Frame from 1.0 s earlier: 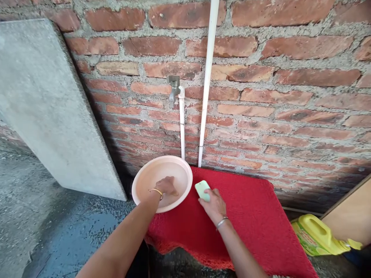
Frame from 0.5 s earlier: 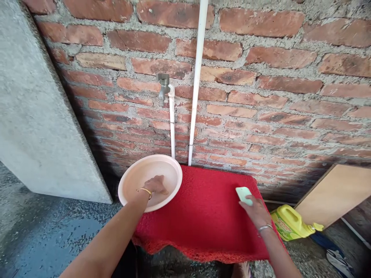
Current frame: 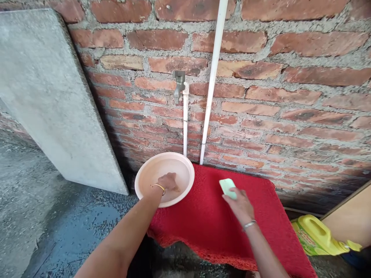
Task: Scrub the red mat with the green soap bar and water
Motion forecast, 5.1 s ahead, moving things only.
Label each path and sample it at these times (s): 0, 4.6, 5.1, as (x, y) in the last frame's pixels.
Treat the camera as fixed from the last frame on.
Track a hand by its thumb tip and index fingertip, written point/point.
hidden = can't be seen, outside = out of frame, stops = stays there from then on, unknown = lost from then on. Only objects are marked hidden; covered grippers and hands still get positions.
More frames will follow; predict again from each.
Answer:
light green scrub brush: (228, 189) (244, 229) (305, 254)
right hand: (227, 195)/(230, 192) (247, 243)/(246, 232) (300, 257)/(303, 256)

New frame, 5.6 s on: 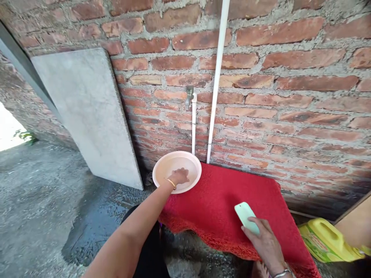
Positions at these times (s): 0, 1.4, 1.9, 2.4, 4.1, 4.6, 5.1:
light green scrub brush: (248, 219) (201, 195) (205, 199) (211, 188) (216, 181) (212, 170) (230, 174)
right hand: (246, 225)/(247, 219) (255, 219)/(254, 216) (283, 222)/(285, 226) (281, 225)/(283, 225) unknown

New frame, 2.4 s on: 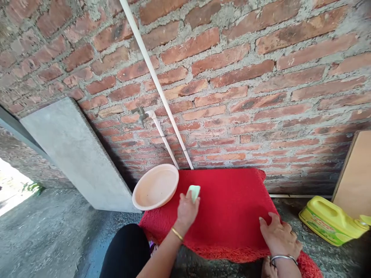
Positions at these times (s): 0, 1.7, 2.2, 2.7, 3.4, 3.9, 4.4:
light green scrub brush: (193, 194) (199, 185) (194, 175) (211, 175) (246, 175) (200, 179) (260, 197)
left hand: (195, 198)/(191, 191) (206, 191)/(197, 183) (198, 178)/(192, 175) (216, 179)/(209, 174) (253, 183)/(243, 174) (205, 182)/(199, 178) (267, 206)/(256, 194)

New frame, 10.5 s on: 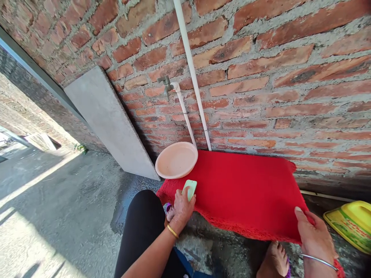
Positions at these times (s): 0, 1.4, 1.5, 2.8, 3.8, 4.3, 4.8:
light green scrub brush: (189, 190) (204, 198) (233, 221) (225, 209) (205, 195) (195, 189) (205, 191)
left hand: (194, 195)/(191, 187) (207, 209)/(204, 197) (231, 233)/(229, 213) (225, 222)/(224, 206) (208, 206)/(204, 194) (198, 194)/(195, 186) (207, 197)/(204, 187)

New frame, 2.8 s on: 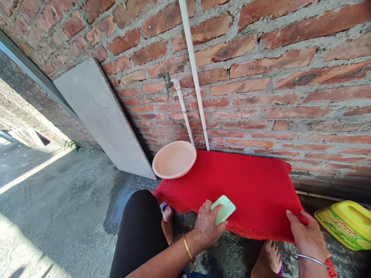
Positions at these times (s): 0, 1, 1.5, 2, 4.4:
light green scrub brush: (223, 209) (203, 196) (193, 189) (203, 191) (210, 204)
left hand: (223, 223)/(222, 206) (205, 206)/(202, 194) (196, 194)/(193, 186) (205, 197)/(202, 187) (211, 217)/(210, 202)

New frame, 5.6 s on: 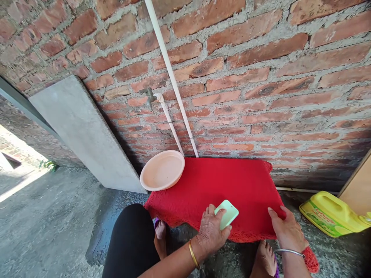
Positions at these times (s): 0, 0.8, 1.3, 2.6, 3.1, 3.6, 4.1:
light green scrub brush: (226, 214) (204, 194) (227, 210) (235, 219) (205, 206) (214, 224) (209, 222)
left hand: (228, 227)/(224, 209) (206, 202)/(202, 192) (230, 224)/(226, 207) (236, 234)/(232, 214) (207, 214)/(204, 203) (209, 214)/(221, 222) (204, 213)/(217, 221)

